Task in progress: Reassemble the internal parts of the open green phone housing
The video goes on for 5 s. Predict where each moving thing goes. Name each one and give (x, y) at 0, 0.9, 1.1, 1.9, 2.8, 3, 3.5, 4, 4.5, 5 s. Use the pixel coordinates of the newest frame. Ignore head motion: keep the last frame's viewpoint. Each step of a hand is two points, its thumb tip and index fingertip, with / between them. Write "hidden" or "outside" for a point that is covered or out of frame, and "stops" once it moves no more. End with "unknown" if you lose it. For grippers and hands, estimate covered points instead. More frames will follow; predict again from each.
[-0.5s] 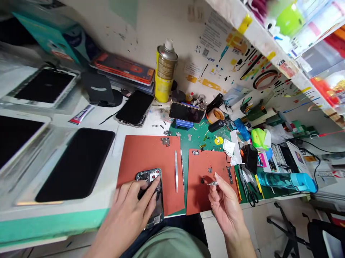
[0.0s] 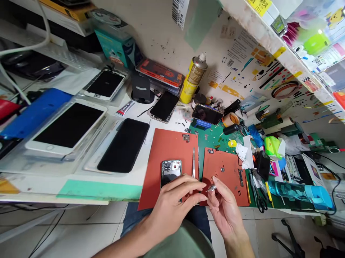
silver precision screwdriver with red cap: (211, 189) (232, 197) (232, 198) (231, 198) (229, 193) (229, 196) (228, 195) (229, 198) stops
left hand: (202, 194)/(208, 187) (193, 189)/(202, 189) (194, 190)/(202, 191) (196, 189)/(205, 190) (196, 188)/(204, 190) (199, 189)/(203, 190) (195, 191)/(203, 190) (195, 191)/(202, 193) stops
right hand: (215, 178)/(213, 179) (234, 192)/(245, 192) (229, 193)/(242, 193) (225, 195)/(241, 191) (228, 191)/(238, 184) (230, 192)/(239, 187) (229, 189)/(237, 186) (230, 194)/(242, 191) (226, 195)/(241, 192) (226, 196)/(242, 192)

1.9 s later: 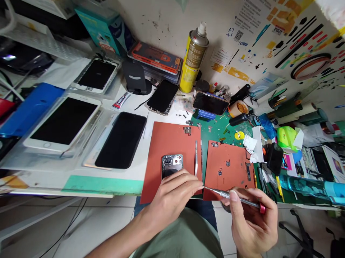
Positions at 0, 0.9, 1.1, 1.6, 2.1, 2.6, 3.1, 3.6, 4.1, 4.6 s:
silver precision screwdriver with red cap: (236, 199) (234, 193) (233, 195) (232, 194) (234, 198) (235, 201) (234, 201) (233, 198) (207, 171) (196, 162)
left hand: (196, 187)/(206, 189) (196, 186)/(206, 188) (200, 187)/(204, 189) (195, 189)/(204, 189) (196, 189)/(203, 191) (194, 189)/(203, 191) (194, 189)/(203, 191) (195, 193)/(201, 191) (183, 184)/(183, 171) (186, 186)/(183, 170)
right hand: (229, 194)/(248, 191) (233, 191)/(244, 183) (234, 192)/(246, 186) (233, 188)/(243, 185) (235, 193)/(249, 190) (231, 195)/(248, 192) (230, 196)/(249, 193) (230, 193)/(248, 192) (203, 172)/(212, 161) (194, 164)/(197, 153)

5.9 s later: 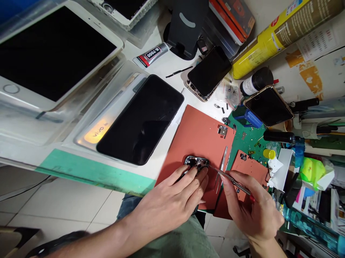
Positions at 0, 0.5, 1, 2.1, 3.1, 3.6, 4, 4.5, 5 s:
silver precision screwdriver with red cap: (233, 182) (231, 181) (231, 180) (337, 244) (292, 202) (288, 197) (295, 209) (250, 209) (238, 209)
left hand: (200, 196)/(198, 185) (198, 194)/(197, 188) (199, 195)/(197, 187) (201, 194)/(210, 177) unknown
right hand: (225, 176)/(231, 172) (226, 178)/(229, 177) (226, 176)/(229, 176) (314, 227)/outside (292, 199)/(298, 201) (288, 194)/(292, 196) (302, 208)/(306, 212) (257, 204)/(256, 199) (243, 200)/(246, 198)

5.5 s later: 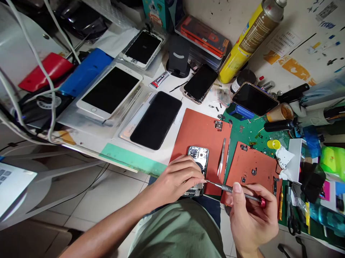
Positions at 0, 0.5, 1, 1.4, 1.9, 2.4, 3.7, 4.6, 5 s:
silver precision screwdriver with red cap: (237, 192) (237, 195) (235, 193) (243, 181) (228, 162) (227, 161) (220, 161) stops
left hand: (201, 179)/(204, 183) (202, 178)/(203, 182) (204, 179)/(203, 181) (205, 182)/(204, 176) (204, 179)/(206, 165) (204, 180)/(206, 165) (171, 163)/(170, 151) (132, 139)/(130, 124) (134, 134)/(129, 120)
right hand: (233, 186)/(248, 189) (229, 188)/(247, 192) (229, 188)/(246, 188) (233, 178)/(254, 178) (224, 161)/(232, 156) (223, 159)/(230, 154) (217, 157)/(216, 159) (217, 158)/(218, 159) (217, 157)/(217, 156)

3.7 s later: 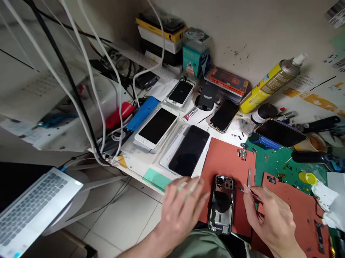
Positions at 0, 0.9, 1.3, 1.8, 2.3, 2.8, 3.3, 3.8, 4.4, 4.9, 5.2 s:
left hand: (203, 191)/(205, 181) (172, 167)/(171, 153) (173, 161)/(169, 148) (177, 162)/(174, 140) (177, 167)/(173, 143) (177, 166)/(173, 142) (178, 166)/(174, 141) (164, 163)/(161, 179) (187, 163)/(185, 185) stops
right hand: (248, 190)/(248, 193) (247, 191)/(249, 192) (247, 190)/(248, 189) (247, 192)/(248, 190) (246, 191)/(248, 189) (245, 193)/(246, 190) (244, 194)/(244, 187) (245, 193)/(246, 186) (247, 194)/(244, 187) (247, 193)/(246, 190) (249, 193)/(246, 185)

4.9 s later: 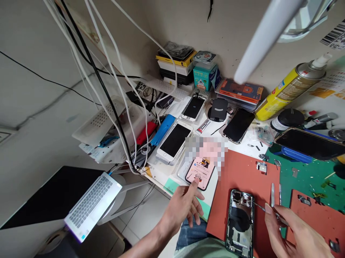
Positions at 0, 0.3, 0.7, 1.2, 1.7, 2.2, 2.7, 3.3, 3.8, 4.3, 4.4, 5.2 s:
left hand: (200, 175)/(202, 199) (201, 175)/(203, 198) (200, 179)/(202, 200) (209, 232)/(211, 217) (191, 189)/(196, 174) (199, 196)/(204, 178) (224, 237)/(221, 234) (195, 171)/(204, 157) (198, 164)/(207, 148) (200, 180)/(212, 168) (197, 188)/(208, 171) outside/(241, 234)

